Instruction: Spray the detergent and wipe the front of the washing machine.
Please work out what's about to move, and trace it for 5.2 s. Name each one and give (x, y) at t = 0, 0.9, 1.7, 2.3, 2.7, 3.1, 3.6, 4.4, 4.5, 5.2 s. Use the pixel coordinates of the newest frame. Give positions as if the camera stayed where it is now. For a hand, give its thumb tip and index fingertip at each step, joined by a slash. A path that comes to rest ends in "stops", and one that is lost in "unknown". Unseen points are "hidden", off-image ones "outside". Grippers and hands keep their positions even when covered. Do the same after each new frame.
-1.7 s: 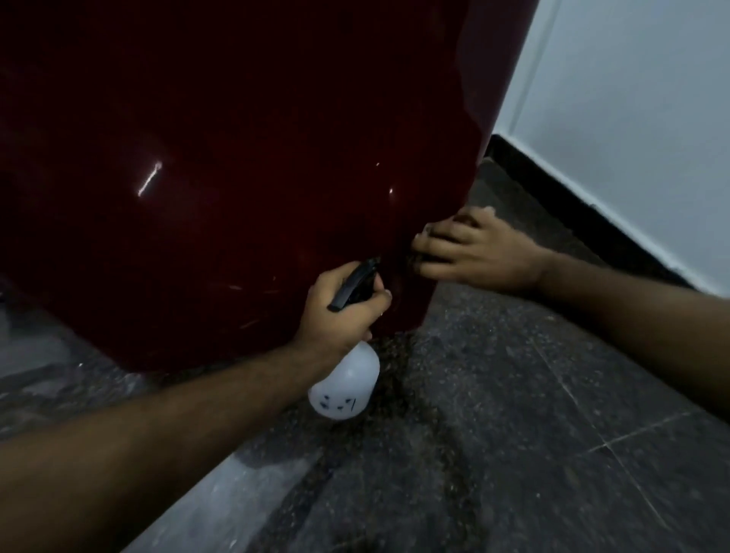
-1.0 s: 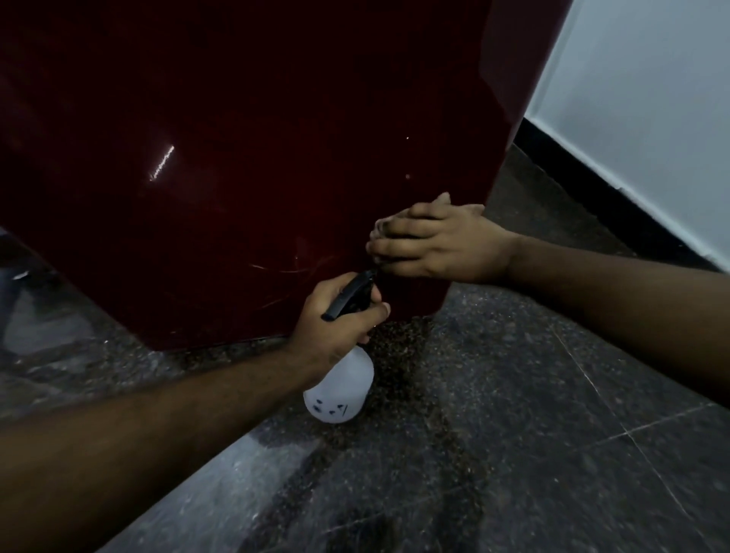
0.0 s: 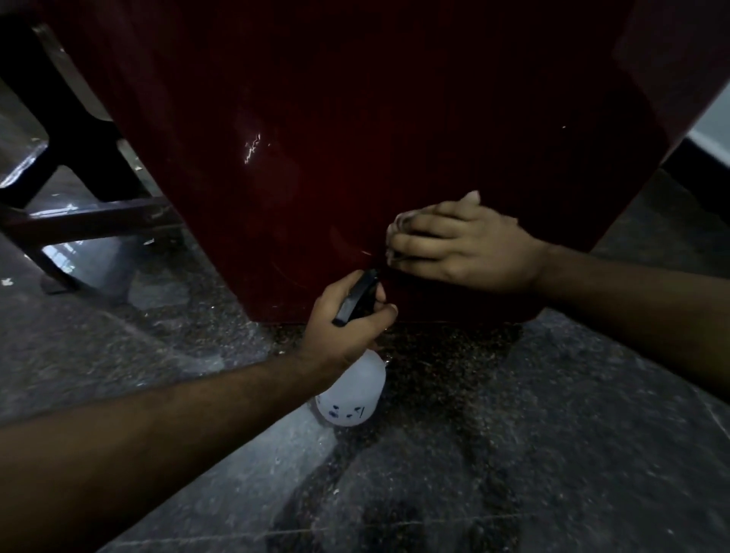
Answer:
white spray bottle with black trigger: (352, 376) (290, 406) (221, 406) (181, 442) (187, 444) (200, 424) (254, 423) (290, 405) (276, 413) (260, 377)
brown checked cloth: (433, 222) (385, 226) (300, 256) (283, 272) (280, 279) (277, 286) (358, 309) (361, 279) (362, 297) (326, 267)
left hand: (390, 306)/(379, 304) (324, 327)/(319, 328) (252, 331)/(247, 330) (230, 361)/(222, 354) (230, 377)/(224, 364) (229, 356)/(225, 351) (284, 353)/(282, 350) (329, 336)/(326, 331) (308, 346)/(305, 344) (279, 302)/(279, 299)
right hand: (427, 250)/(397, 247) (388, 247)/(359, 242) (307, 277)/(297, 277) (278, 311)/(281, 304) unknown

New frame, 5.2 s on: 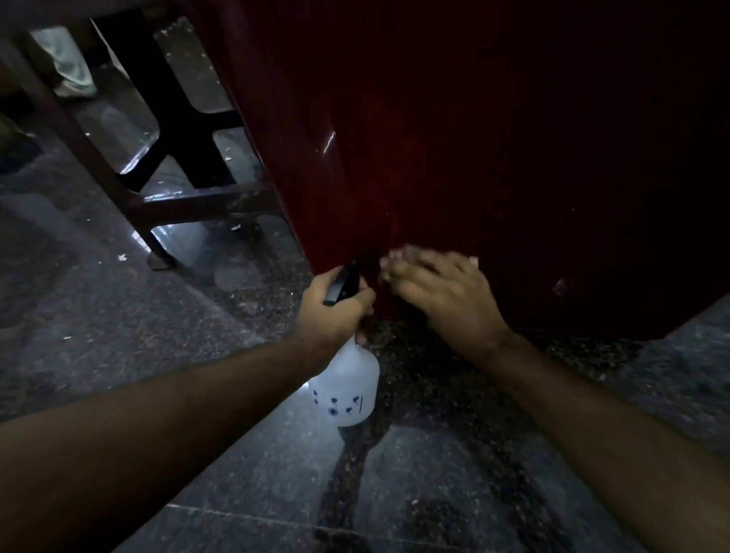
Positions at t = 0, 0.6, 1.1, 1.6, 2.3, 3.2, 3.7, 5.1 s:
white spray bottle with black trigger: (346, 369) (330, 364) (399, 391) (474, 416) (575, 405) (573, 338) (519, 286) hidden
brown checked cloth: (422, 259) (429, 190) (545, 308) (571, 323) (672, 299) outside outside hidden
left hand: (367, 293)/(368, 290) (356, 279)/(356, 281) (437, 318)/(438, 319) (509, 337)/(507, 336) (634, 321)/(641, 323) (681, 207)/(684, 207) (619, 103)/(615, 104) unknown
right hand: (405, 284)/(388, 269) (432, 207)/(415, 200) (516, 333)/(496, 316) (558, 341)/(550, 331) (680, 330)/(702, 292) outside outside unknown

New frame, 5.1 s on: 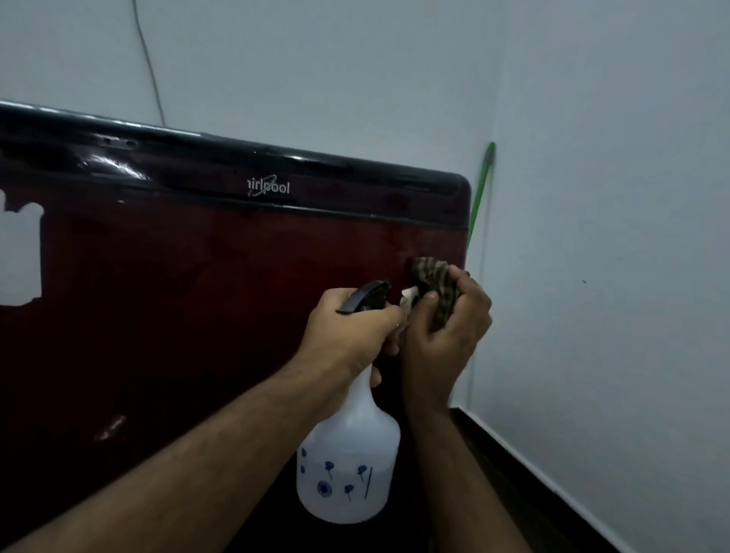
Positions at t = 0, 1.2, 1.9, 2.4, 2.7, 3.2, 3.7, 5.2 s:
white spray bottle with black trigger: (351, 431) outside (202, 526) outside outside outside outside outside
brown checked cloth: (433, 285) (7, 187) (294, 278) (417, 323) (266, 312) (75, 379) (295, 383) (106, 501)
left hand: (400, 311)/(395, 316) outside (258, 375)/(259, 377) (283, 411)/(279, 420) (166, 426)/(166, 436) outside (218, 445)/(215, 452) outside
right hand: (434, 297)/(450, 274) outside (290, 303)/(282, 255) (403, 341)/(425, 304) (258, 330)/(272, 287) (10, 414)/outside (287, 402)/(266, 370) (63, 545)/(36, 500)

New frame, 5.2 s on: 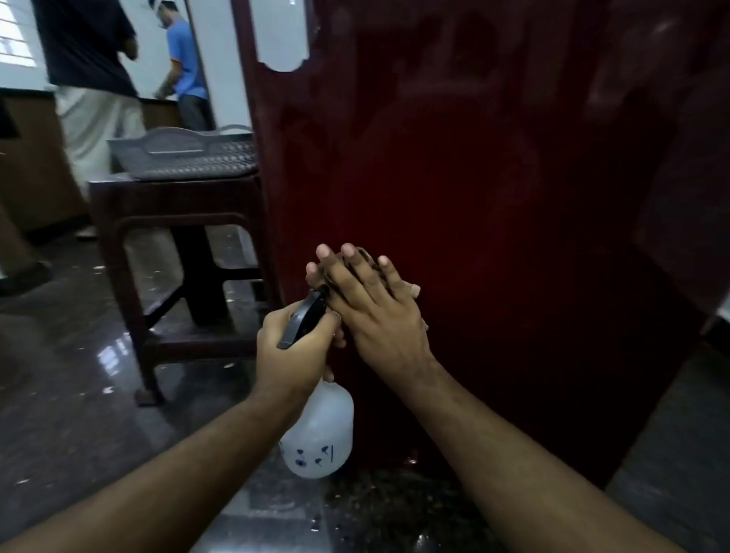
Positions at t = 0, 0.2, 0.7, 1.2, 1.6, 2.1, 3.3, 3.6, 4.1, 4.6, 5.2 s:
white spray bottle with black trigger: (317, 410) (394, 408) (521, 427) (383, 423) (272, 459) (399, 455) (311, 485) (304, 494) (485, 506) (455, 517) (284, 544)
brown checked cloth: (365, 274) (441, 270) (677, 286) (500, 273) (342, 305) (461, 340) (381, 344) (366, 375) (552, 376) (571, 403) (336, 371)
left hand: (328, 314)/(336, 323) (414, 315)/(423, 326) (548, 328)/(556, 340) (407, 331)/(412, 343) (286, 359)/(292, 370) (419, 363)/(424, 371) (330, 386)/(334, 381) (323, 396)/(330, 395) (510, 416)/(509, 428) (486, 426)/(487, 438) (320, 436)/(325, 430)
right hand: (341, 299)/(319, 263) (418, 298)/(405, 258) (650, 302)/(687, 255) (472, 287)/(503, 248) (305, 313)/(280, 288) (461, 367)/(429, 335) (356, 351)/(343, 309) (357, 403)/(340, 384) (558, 402)/(556, 373) (558, 427)/(584, 400) (335, 404)/(317, 370)

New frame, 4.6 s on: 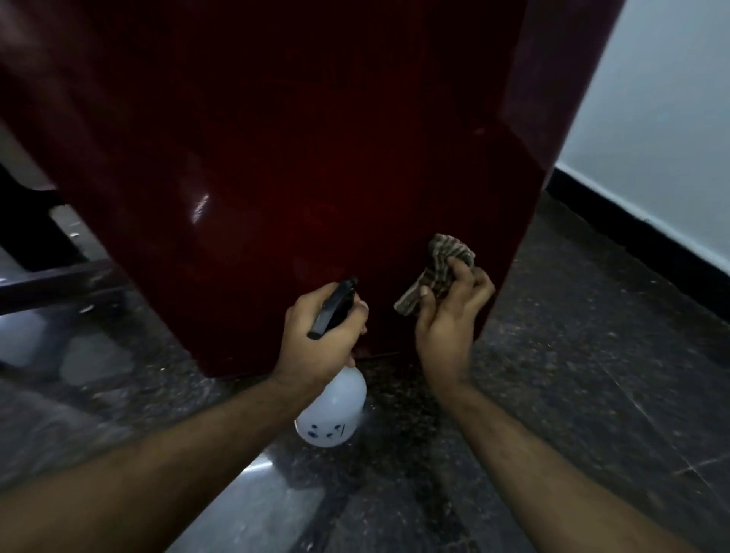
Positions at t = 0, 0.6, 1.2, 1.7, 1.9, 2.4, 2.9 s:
white spray bottle with black trigger: (333, 393) (116, 479) (315, 402) (374, 415) (328, 432) (167, 535) (283, 490)
brown checked cloth: (441, 265) (182, 280) (378, 285) (472, 299) (383, 308) (206, 322) (330, 336)
left hand: (360, 302)/(361, 314) (162, 355)/(138, 345) (339, 312)/(342, 319) (396, 331)/(397, 339) (346, 344)/(343, 354) (182, 420)/(178, 413) (292, 384)/(295, 394)
right hand: (432, 290)/(453, 258) (190, 317)/(153, 283) (395, 320)/(376, 282) (464, 316)/(487, 291) (382, 328)/(395, 300) (210, 353)/(176, 334) (350, 371)/(338, 362)

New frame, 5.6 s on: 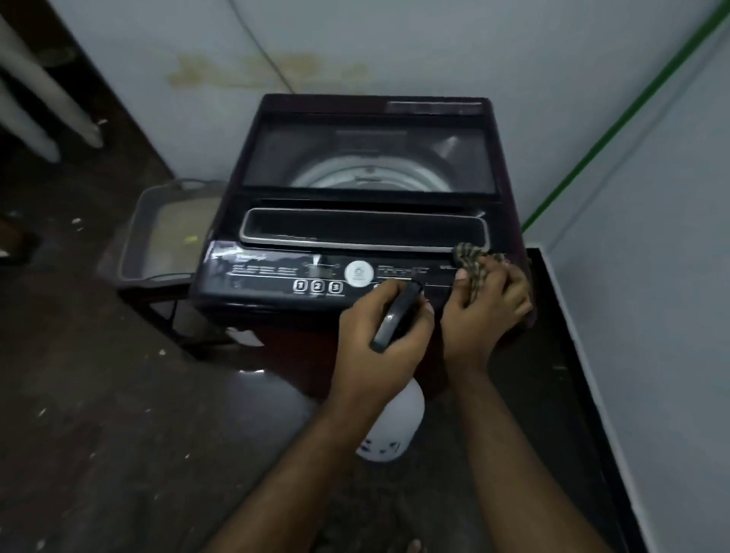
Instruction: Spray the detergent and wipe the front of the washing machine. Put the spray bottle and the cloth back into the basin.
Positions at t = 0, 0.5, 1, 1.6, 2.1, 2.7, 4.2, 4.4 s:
white spray bottle with black trigger: (391, 410) (119, 386) outside (10, 218) (11, 171) (130, 171) (136, 181) (136, 181)
brown checked cloth: (474, 267) (300, 239) (139, 213) (88, 163) (68, 142) (144, 189) (120, 222) (122, 223)
left hand: (422, 302)/(419, 313) (181, 293)/(176, 305) (55, 236)/(51, 237) (51, 181)/(59, 190) (24, 126)/(53, 168) (120, 160)/(145, 180) (121, 201)/(134, 208) (119, 207)/(140, 234)

